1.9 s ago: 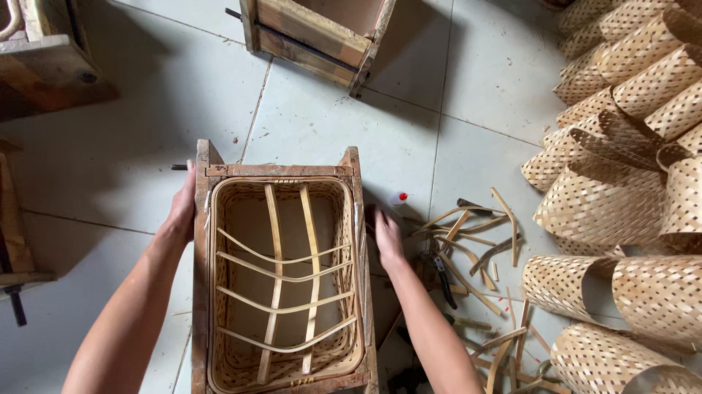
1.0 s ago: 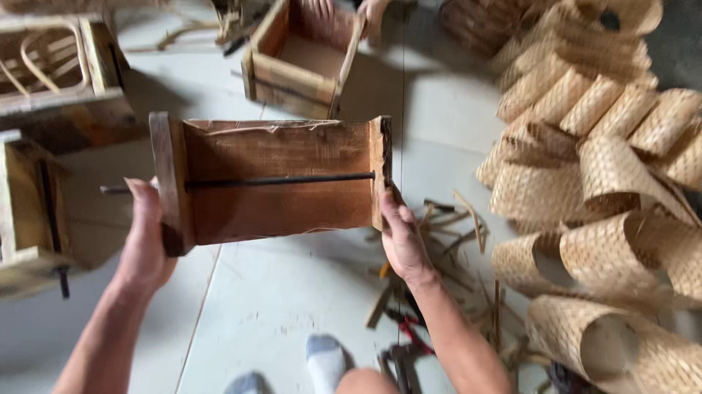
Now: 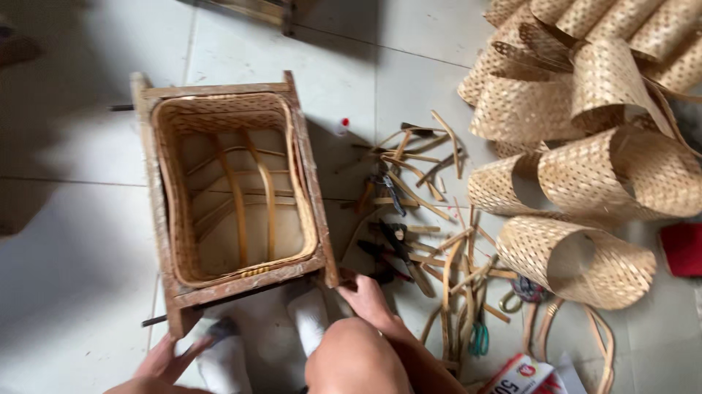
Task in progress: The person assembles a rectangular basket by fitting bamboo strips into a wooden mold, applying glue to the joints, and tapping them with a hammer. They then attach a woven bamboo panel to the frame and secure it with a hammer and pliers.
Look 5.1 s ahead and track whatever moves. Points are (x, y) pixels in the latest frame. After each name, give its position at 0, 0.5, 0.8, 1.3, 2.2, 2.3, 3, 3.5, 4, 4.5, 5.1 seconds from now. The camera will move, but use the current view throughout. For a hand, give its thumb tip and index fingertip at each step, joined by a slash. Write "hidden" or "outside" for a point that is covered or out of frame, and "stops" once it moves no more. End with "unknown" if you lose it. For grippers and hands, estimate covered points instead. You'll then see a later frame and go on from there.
wooden mold with woven basket: (236, 197) (255, 198) (255, 207) (229, 187) (248, 187) (248, 183) (251, 184) (252, 186) (239, 185) (256, 182) (247, 184)
knife with wooden handle: (409, 266) (409, 266) (409, 266) (409, 266) (376, 298) (387, 294) (394, 281) (398, 281) (398, 266) (309, 312) (312, 321)
left hand: (188, 349)/(187, 349) (221, 130)/(213, 106) (221, 120)/(225, 106) (150, 180)/(133, 156) (292, 282)/(293, 247) (293, 281)/(293, 245) (295, 277)/(310, 246) (301, 275)/(309, 246) (264, 273)/(267, 240) (196, 280)/(186, 258) (209, 273)/(179, 247)
right hand: (342, 282)/(342, 271) (393, 285)/(392, 278) (414, 313)/(414, 307) (404, 278)/(410, 269) (348, 303)/(341, 267) (344, 295)/(336, 266) (352, 284)/(339, 263) (362, 287)/(351, 266) (334, 274)/(325, 246) (235, 322)/(235, 293) (238, 326)/(237, 291)

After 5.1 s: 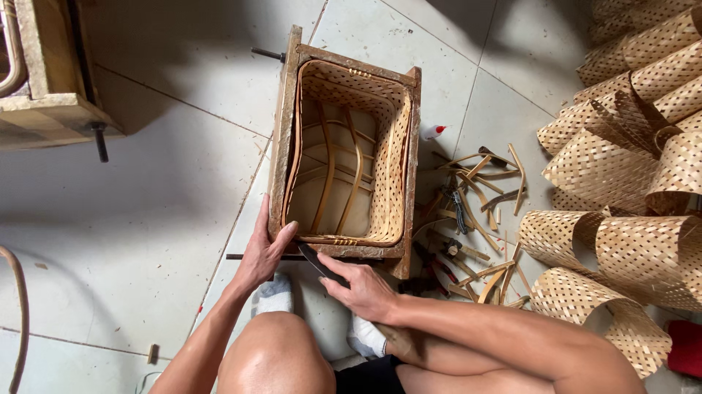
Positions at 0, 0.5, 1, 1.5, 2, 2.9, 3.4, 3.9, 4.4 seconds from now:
wooden mold with woven basket: (346, 153) (345, 160) (343, 159) (343, 160) (345, 163) (338, 169) stops
knife with wooden handle: (356, 298) (380, 190) (321, 128) (237, 123) (414, 75) (363, 40) (366, 25) (379, 33) (328, 40)
left hand: (292, 226)/(264, 193) (298, 224)/(259, 190) (295, 211)/(257, 189) (292, 213)/(262, 191) (307, 186)/(258, 159) (298, 148)/(287, 109) (296, 151)/(285, 112) (297, 151)/(290, 109) (296, 152)/(290, 109)
right hand: (322, 283)/(319, 251) (357, 197)/(342, 190) (310, 162)/(322, 153) (235, 147)/(253, 146) (377, 58)/(363, 61) (338, 48)/(339, 57) (343, 50)/(345, 50) (349, 53)/(350, 60) (314, 71)/(323, 68)

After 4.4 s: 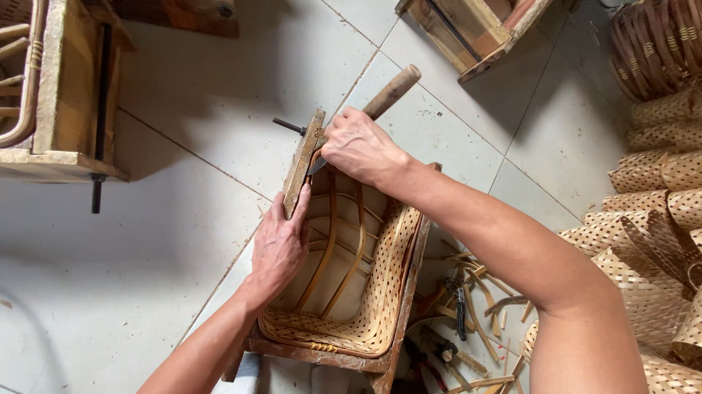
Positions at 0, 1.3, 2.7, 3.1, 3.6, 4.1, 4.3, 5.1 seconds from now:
knife with wooden handle: (360, 123) (497, 203) (491, 173) (473, 295) (462, 290) (455, 307) (442, 306) (473, 266)
left hand: (303, 228)/(306, 185) (289, 217)/(276, 194) (404, 184)/(379, 156) (405, 241)/(400, 216) (406, 276)/(395, 251) (406, 278)/(396, 257) (411, 286)/(400, 255) (411, 292)/(399, 251)
right hand: (339, 150)/(349, 149) (465, 185)/(462, 190) (457, 173)/(461, 177) (458, 260)/(454, 267) (441, 265)/(440, 272) (433, 277)/(430, 276) (430, 279)/(423, 270) (457, 235)/(451, 237)

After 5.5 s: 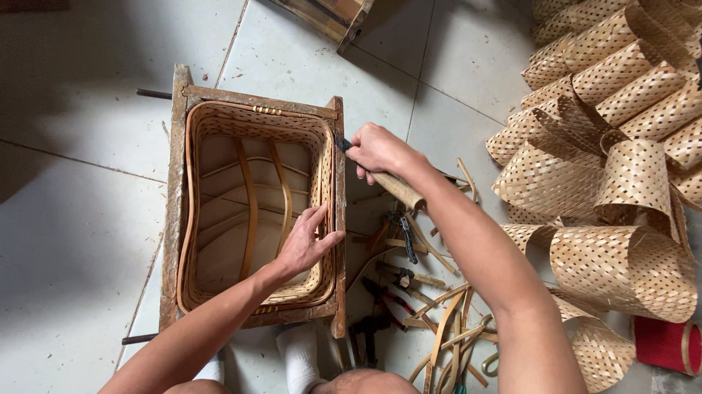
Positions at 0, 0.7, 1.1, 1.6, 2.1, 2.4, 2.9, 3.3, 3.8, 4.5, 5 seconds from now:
wooden mold with woven basket: (257, 208) (262, 201) (255, 195) (261, 197) (264, 197) (257, 198) (266, 202) (237, 219) stops
knife with wooden handle: (378, 173) (399, 228) (405, 344) (389, 346) (390, 354) (389, 344) (390, 360) hidden hidden hidden hidden
left hand: (341, 235)/(324, 201) (275, 320)/(279, 282) (282, 312)/(291, 279) (286, 311)/(292, 283) (289, 312)/(286, 286) (286, 315)/(281, 286) (273, 320)/(258, 301) (178, 349)/(148, 326) outside outside outside
right hand: (351, 152)/(353, 161) (370, 200)/(373, 200) (377, 328)/(363, 303) (363, 332)/(352, 304) (369, 322)/(364, 321) (361, 311)/(365, 317) (361, 319)/(364, 330) (404, 272)/(406, 264) (391, 211)/(397, 197) (341, 224)/(339, 207) (326, 245)/(324, 226)

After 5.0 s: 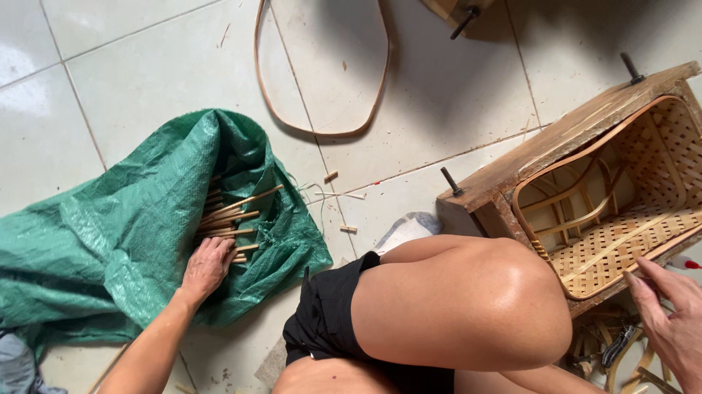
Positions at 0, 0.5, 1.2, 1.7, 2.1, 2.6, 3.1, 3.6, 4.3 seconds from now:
long thin bamboo strip: hidden (254, 232) outside (669, 276) (641, 283) outside outside (577, 267) (538, 244)
left hand: (235, 252)/(233, 242) (280, 231)/(279, 227) (517, 133)/(517, 142) (320, 176)/(328, 178) (384, 66)/(374, 56) outside outside (644, 130)/(686, 68) (584, 154)/(627, 126)
right hand: (632, 277)/(647, 265) (638, 284)/(647, 264) outside outside outside outside outside outside (655, 227)/(692, 220)

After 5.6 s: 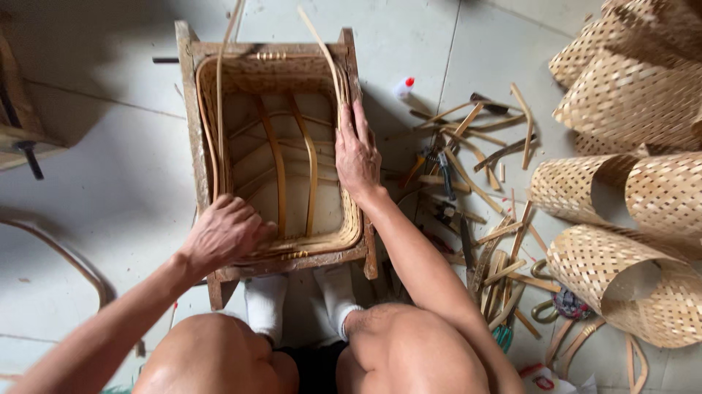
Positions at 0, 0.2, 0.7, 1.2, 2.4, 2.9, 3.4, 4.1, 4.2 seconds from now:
long thin bamboo strip: (287, 246) (293, 246) (300, 243) (300, 237) (301, 247) (301, 249) (301, 260) stops
left hand: (267, 222)/(244, 222) (276, 238)/(237, 250) (325, 234)/(319, 234) (344, 244)/(346, 243) (307, 71)/(294, 77) (300, 106)/(280, 97) (326, 84)/(308, 54) (324, 80)/(304, 52) (321, 86)/(304, 47)
right hand: (339, 131)/(346, 100) (337, 133)/(345, 103) (342, 134)/(349, 104) (344, 133)/(351, 104) (353, 139)/(376, 110) (351, 106)/(368, 91) (348, 97)/(369, 78) (340, 89)/(356, 77) (331, 86)/(368, 60)

